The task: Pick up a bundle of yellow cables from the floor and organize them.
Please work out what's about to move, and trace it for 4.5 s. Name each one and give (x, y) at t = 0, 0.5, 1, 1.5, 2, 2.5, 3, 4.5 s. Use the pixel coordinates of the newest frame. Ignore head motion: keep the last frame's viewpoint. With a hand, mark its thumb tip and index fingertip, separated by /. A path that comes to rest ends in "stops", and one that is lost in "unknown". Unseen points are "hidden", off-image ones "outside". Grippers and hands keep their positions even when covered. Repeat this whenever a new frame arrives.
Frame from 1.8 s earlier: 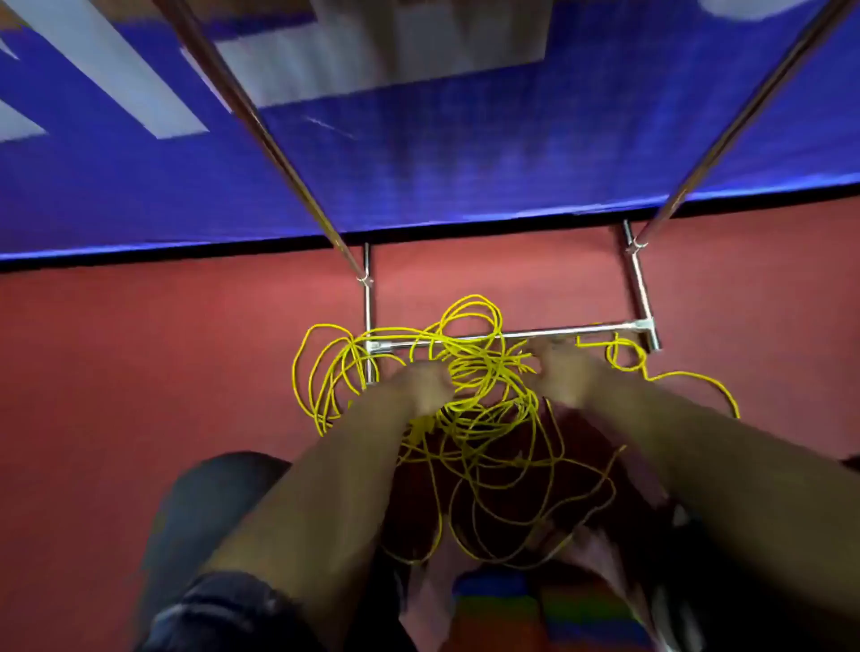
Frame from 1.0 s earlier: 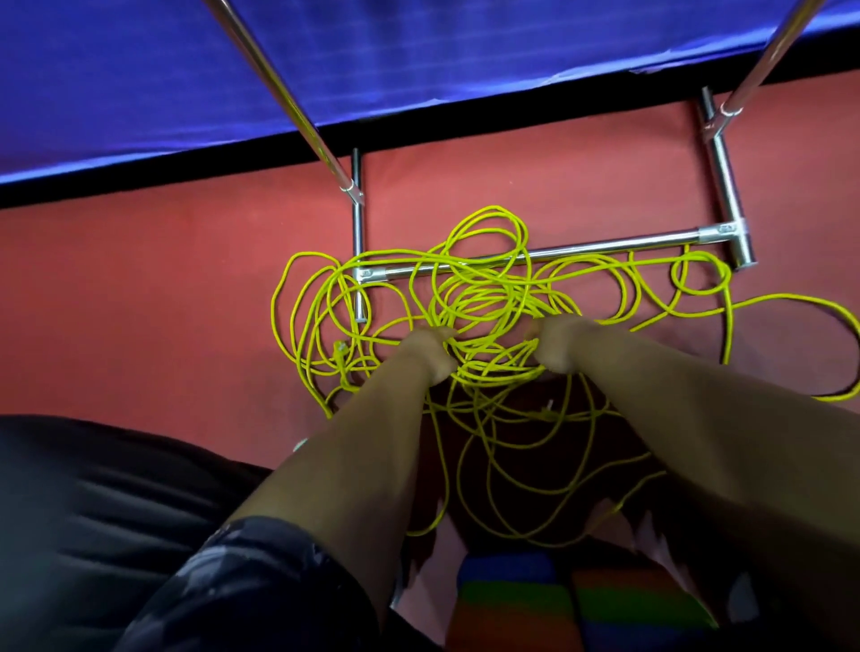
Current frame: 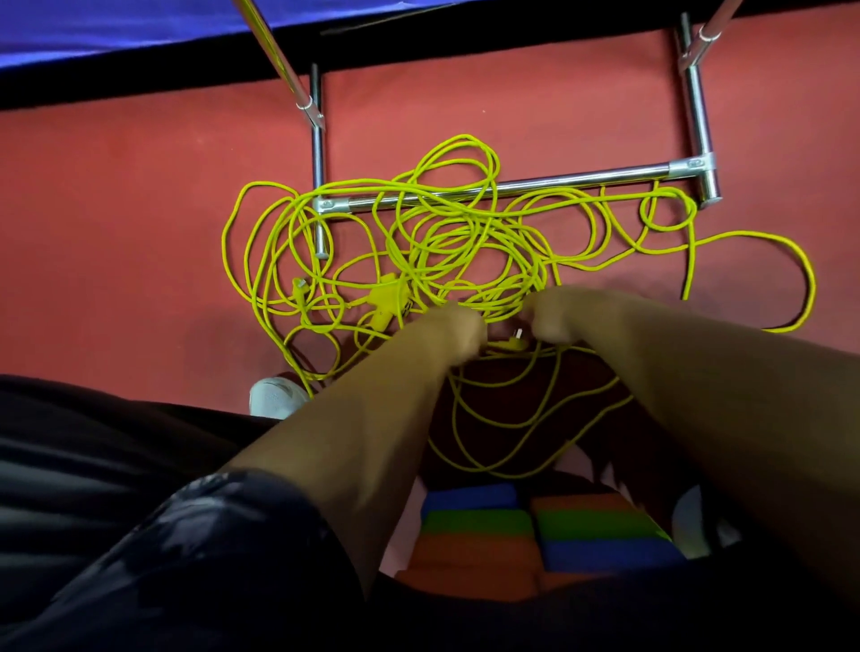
long yellow power cable: (477, 282) (496, 258) (511, 103) outside outside outside outside outside
left hand: (471, 351)/(479, 352) (493, 305)/(495, 281) outside unknown
right hand: (537, 330)/(528, 327) (497, 236)/(508, 236) outside outside outside outside outside outside

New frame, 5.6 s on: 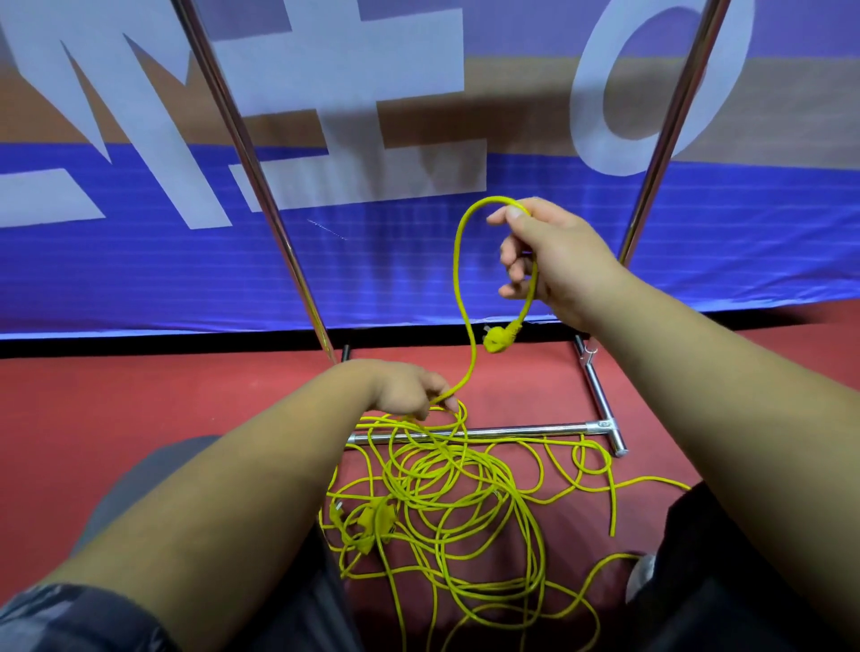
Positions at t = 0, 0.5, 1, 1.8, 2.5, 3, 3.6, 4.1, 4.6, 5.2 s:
long yellow power cable: (464, 309) (459, 332) (481, 316) (502, 322) (480, 311) (506, 239) (484, 244) (472, 272) (471, 252) (502, 275)
left hand: (418, 415)/(447, 413) (455, 307)/(453, 315) (439, 347)/(447, 334) (476, 307)/(476, 294) (482, 423)/(475, 411) (435, 321)/(447, 329) (380, 273)/(377, 280) (350, 257)/(349, 291) (390, 319)/(384, 327) (407, 334)/(410, 319)
right hand: (508, 215)/(488, 225) (485, 297)/(477, 306) (476, 302)/(478, 316) (484, 310)/(487, 324) (516, 222)/(534, 234) (517, 225)/(513, 261) (506, 246)/(497, 269) (490, 257)/(512, 284) (567, 186)/(560, 217) (549, 231)/(542, 239)

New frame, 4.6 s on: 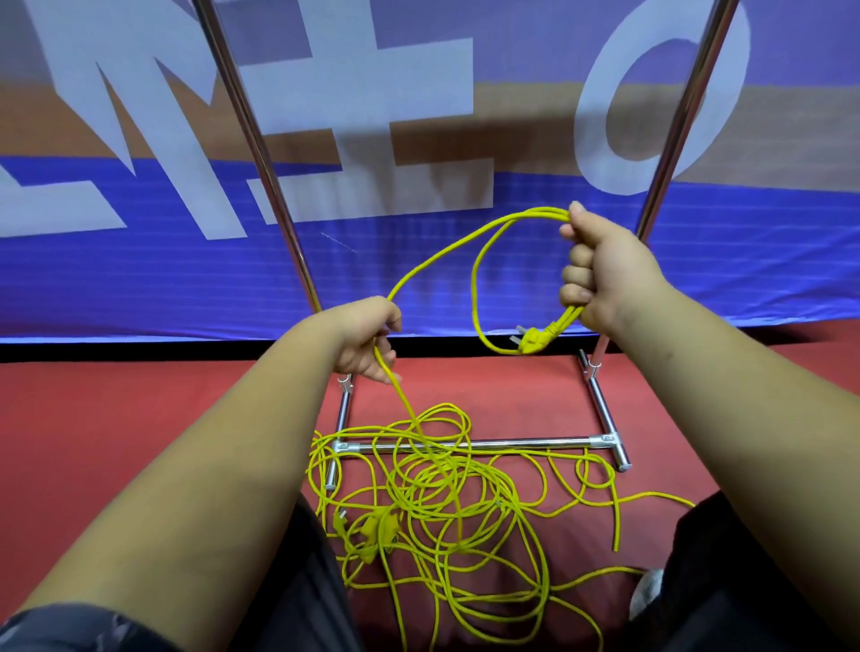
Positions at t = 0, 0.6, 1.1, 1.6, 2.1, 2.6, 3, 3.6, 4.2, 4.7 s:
long yellow power cable: (478, 266) (508, 288) (533, 283) (466, 313) (474, 339) (484, 349) (487, 336) (487, 320) (482, 344) (478, 337)
left hand: (399, 329)/(393, 337) (415, 343)/(418, 329) (427, 342)/(416, 327) (416, 288)/(435, 300) (464, 310)/(477, 299) (476, 319)/(476, 312) (433, 320)/(439, 330) (455, 336)/(454, 338) (461, 317)/(448, 290) (466, 350)/(463, 332)
right hand: (571, 205)/(564, 234) (554, 247)/(547, 254) (552, 247)/(550, 254) (537, 296)/(536, 307) (489, 307)/(485, 313) (477, 295)/(475, 312) (486, 291)/(485, 295) (508, 284)/(499, 283) (476, 287)/(490, 300) (498, 257)/(502, 280)

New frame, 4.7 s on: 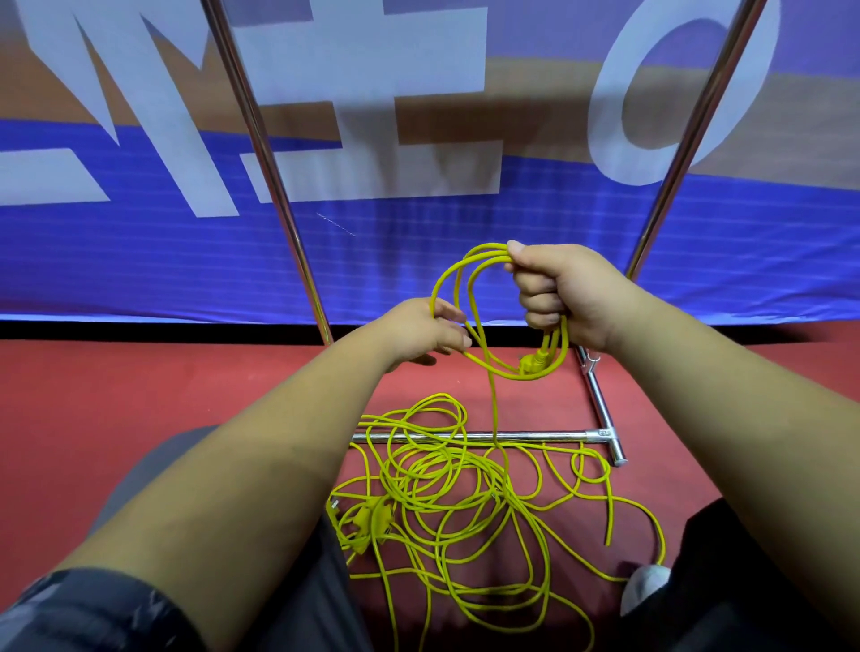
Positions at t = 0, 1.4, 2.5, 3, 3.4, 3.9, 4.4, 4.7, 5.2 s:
long yellow power cable: (484, 329) (482, 327) (537, 282) (524, 299) (502, 315) (486, 340) (535, 321) (540, 324) (541, 335)
left hand: (470, 342)/(467, 323) (455, 297)/(454, 284) (496, 341)/(503, 350) (488, 304)/(512, 319) (469, 281)/(471, 295) (452, 262)/(472, 300) (501, 397)/(519, 378) (533, 399)/(525, 386) (509, 403)/(513, 415)
right hand: (510, 245)/(513, 270) (498, 260)/(525, 266) (603, 199)/(602, 220) (562, 232)/(555, 247) (542, 302)/(556, 326) (477, 352)/(480, 360) (519, 261)/(507, 272) (538, 247)/(523, 254) (556, 239)/(538, 243)

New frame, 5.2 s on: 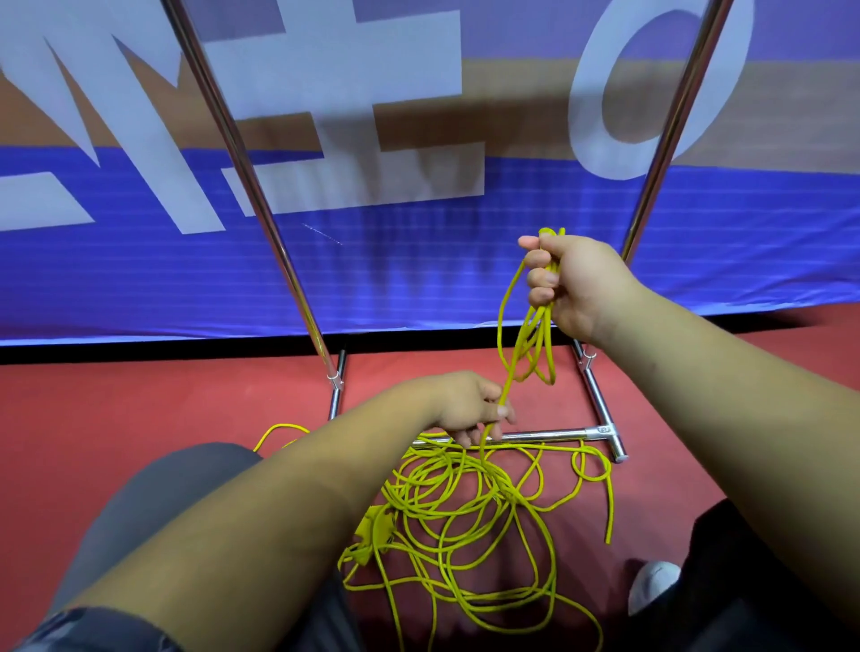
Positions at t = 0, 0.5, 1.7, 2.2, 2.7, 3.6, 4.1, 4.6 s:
long yellow power cable: (531, 336) (536, 340) (497, 244) (491, 267) (480, 318) (525, 292) (525, 300) (491, 332)
left hand: (503, 407)/(507, 418) (482, 477)/(501, 470) (394, 56)/(394, 64) (421, 204)/(426, 205) (400, 237)/(400, 245) (499, 342)/(460, 360) (474, 300)/(462, 316) (448, 240)/(449, 276)
right hand: (540, 240)/(522, 244) (543, 214)/(518, 229) (510, 150)/(489, 186) (471, 235)/(462, 252) (439, 257)/(440, 287) (519, 216)/(513, 225) (521, 229)/(507, 238) (463, 276)/(454, 296)

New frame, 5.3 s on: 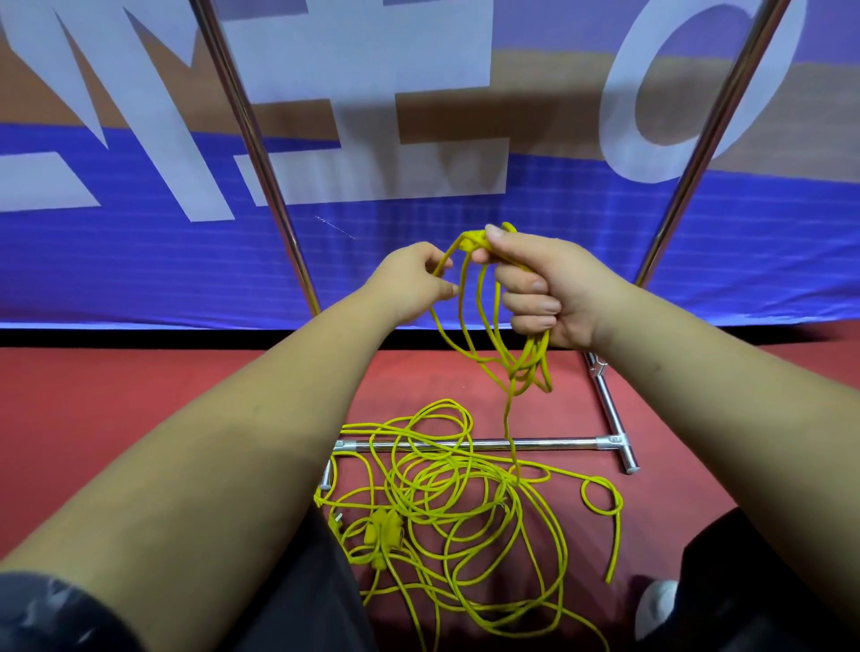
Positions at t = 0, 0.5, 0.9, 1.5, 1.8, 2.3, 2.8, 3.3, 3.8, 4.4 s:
long yellow power cable: (500, 329) (538, 303) (528, 311) (514, 321) (526, 324) (535, 326) (554, 308) (567, 311) (559, 328) (509, 329)
left hand: (456, 290)/(446, 274) (450, 298)/(461, 296) (446, 289)/(461, 279) (462, 270)/(463, 254) (471, 267)/(465, 251) (458, 309)/(445, 316) (487, 488)/(501, 491) (474, 313)/(464, 323) (459, 255)/(487, 244) (426, 182)/(436, 153)
right hand: (489, 235)/(479, 262) (544, 200)/(526, 230) (531, 246)/(513, 257) (522, 204)/(528, 261) (538, 195)/(532, 264) (524, 238)/(510, 252) (581, 200)/(559, 205) (591, 201)/(568, 212) (562, 233)/(552, 251) (495, 291)/(497, 309)

